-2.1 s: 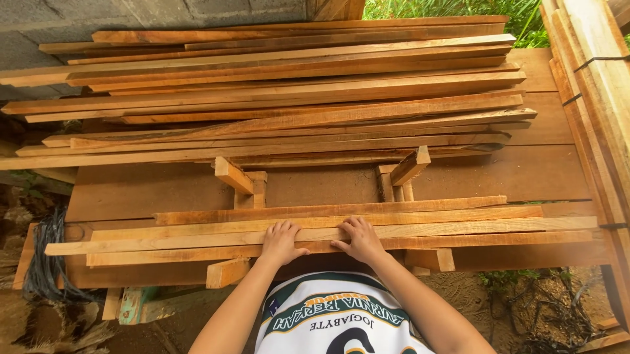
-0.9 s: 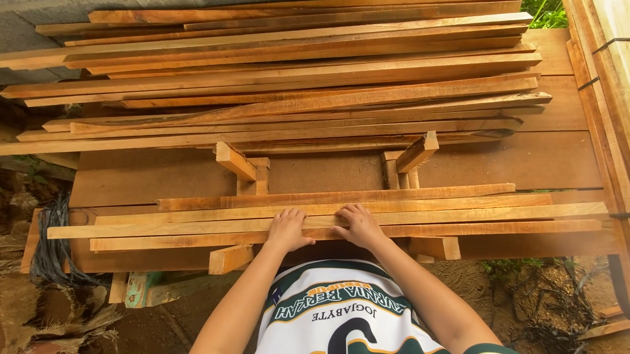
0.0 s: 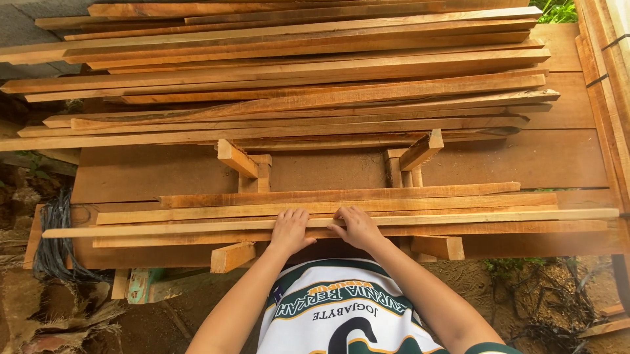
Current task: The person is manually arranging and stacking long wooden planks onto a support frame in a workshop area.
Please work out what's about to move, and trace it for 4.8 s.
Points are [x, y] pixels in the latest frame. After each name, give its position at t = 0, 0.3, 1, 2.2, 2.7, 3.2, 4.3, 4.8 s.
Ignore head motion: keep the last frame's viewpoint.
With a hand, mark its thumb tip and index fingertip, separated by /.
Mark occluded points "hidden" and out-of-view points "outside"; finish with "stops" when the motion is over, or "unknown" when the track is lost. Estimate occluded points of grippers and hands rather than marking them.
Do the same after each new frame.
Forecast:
pale straight wooden plank: [327, 222] [327, 224] [335, 216] [339, 218] [337, 224] stops
long pale plank with knot: [258, 133] [258, 133] [258, 133] [258, 133] [258, 133] [292, 135] [329, 128] [334, 130]
left hand: [312, 240]/[306, 219] [311, 243]/[307, 223] [307, 240]/[304, 210] [314, 242]/[309, 215] [289, 142]/[280, 158] [274, 133]/[272, 156] [282, 133]/[278, 145] [292, 134]/[287, 146]
right hand: [333, 229]/[338, 219] [332, 230]/[333, 220] [332, 223]/[331, 210] [326, 202]/[337, 190] [355, 139]/[358, 150] [369, 130]/[366, 154] [351, 135]/[381, 109] [333, 153]/[347, 126]

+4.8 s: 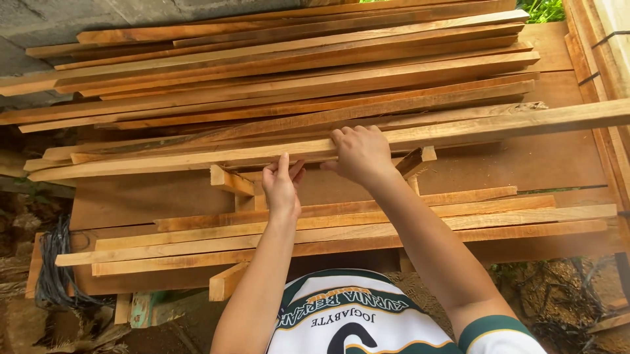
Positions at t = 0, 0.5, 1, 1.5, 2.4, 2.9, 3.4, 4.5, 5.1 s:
long pale plank with knot: [325, 148] [322, 155] [325, 221] [318, 224] [321, 224] stops
left hand: [284, 153]/[280, 163] [296, 168]/[283, 140] [320, 231]/[310, 216] [317, 236]/[305, 217] [315, 239]/[302, 218] [314, 238]/[303, 216] [316, 239]/[302, 213] [320, 260]/[308, 230] [316, 235]/[305, 210]
right hand: [326, 168]/[338, 140] [366, 164]/[368, 142] [360, 224]/[369, 208] [352, 223]/[355, 212] [347, 227]/[351, 214] [344, 228]/[346, 212] stops

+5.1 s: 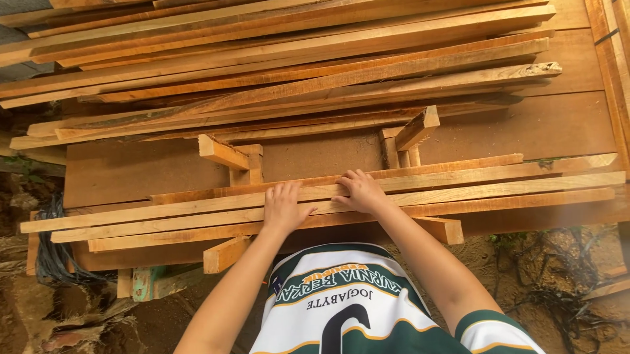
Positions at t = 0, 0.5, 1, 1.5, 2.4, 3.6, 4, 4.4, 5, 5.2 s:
left hand: [312, 209]/[300, 184] [310, 214]/[296, 180] [311, 213]/[296, 180] [312, 213]/[296, 179] [314, 213]/[296, 178] [313, 238]/[301, 190] [302, 232]/[298, 190] [301, 227]/[296, 186] [299, 226]/[296, 188] [315, 223]/[298, 191]
right hand: [336, 199]/[339, 184] [339, 201]/[342, 187] [340, 199]/[343, 186] [333, 196]/[334, 185] [328, 195]/[335, 189] [343, 226]/[348, 184] [343, 228]/[345, 183] [333, 199]/[344, 171] [323, 191]/[342, 178] [326, 180]/[342, 178]

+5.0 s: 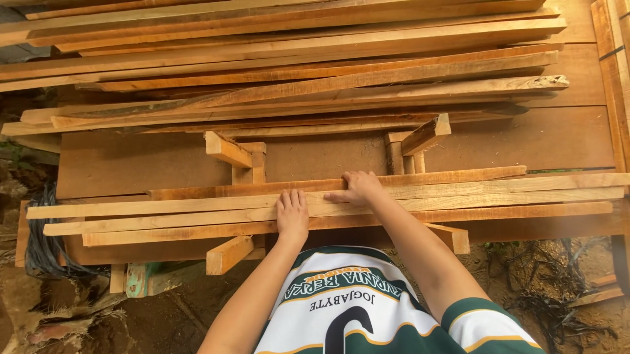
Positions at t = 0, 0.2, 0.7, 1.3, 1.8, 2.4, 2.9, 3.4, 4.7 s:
warped brown plank with bark edge: [303, 86] [303, 86] [308, 100] [317, 66] stops
wooden plank with rough chipped end: [307, 100] [307, 100] [307, 100] [307, 100] [298, 116] [328, 108] [330, 175] [336, 189] [338, 190]
left hand: [300, 230]/[298, 192] [316, 228]/[300, 195] [294, 121]/[281, 95] [296, 99]/[278, 82] [281, 131]/[277, 116] [314, 125]/[313, 95] [303, 192]/[303, 162] [313, 203]/[312, 187] [317, 206]/[307, 189]
right hand: [326, 196]/[344, 183] [329, 185]/[344, 183] [349, 117]/[352, 86] [344, 90]/[349, 70] [352, 126]/[354, 107] [348, 127]/[358, 106] [350, 188]/[353, 167] [347, 198]/[350, 183] [342, 193]/[347, 183]

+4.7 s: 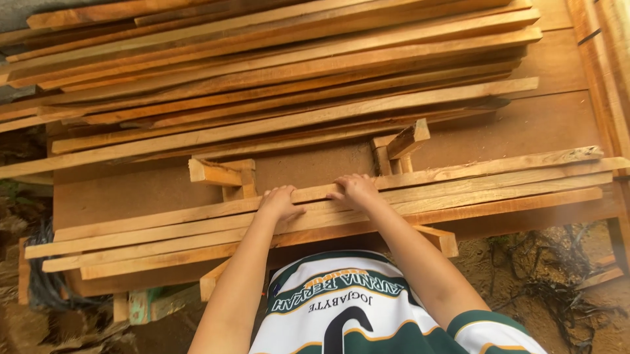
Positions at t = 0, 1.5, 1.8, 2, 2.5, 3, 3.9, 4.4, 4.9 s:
left hand: [306, 209]/[295, 194] [304, 210]/[295, 197] [311, 214]/[295, 195] [307, 206]/[297, 194] [311, 209]/[298, 186] [308, 206]/[296, 190] [296, 186]/[292, 200] [299, 184]/[296, 193] [298, 210]/[294, 199]
right hand: [329, 194]/[335, 184] [328, 199]/[337, 188] [330, 200]/[336, 187] [330, 201]/[335, 188] [330, 201]/[334, 186] [327, 197]/[333, 185] [319, 180]/[340, 194] [322, 181]/[330, 185] [324, 207]/[325, 193]

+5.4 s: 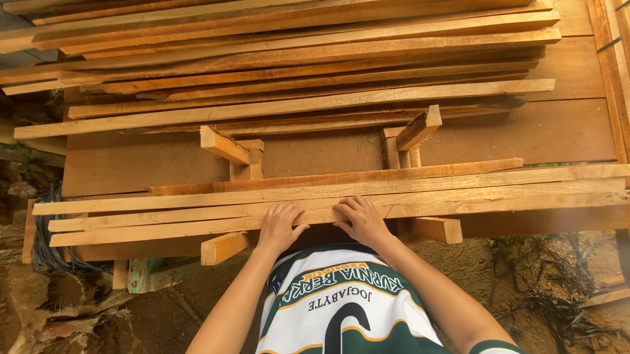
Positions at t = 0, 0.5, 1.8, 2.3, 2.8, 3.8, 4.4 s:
pale slightly bowed wooden plank: [285, 105] [285, 105] [285, 105] [285, 105] [285, 105] [315, 105] [328, 160]
left hand: [306, 226]/[304, 210] [305, 229]/[304, 211] [318, 231]/[319, 213] [322, 229]/[318, 219] [329, 229]/[322, 222] [281, 120]/[277, 102] [314, 169]/[308, 153]
right hand: [338, 224]/[334, 208] [338, 225]/[335, 209] [320, 199]/[331, 177] [313, 200]/[331, 182] [321, 154]/[327, 146] [353, 108]/[362, 78] [346, 167]/[358, 156]

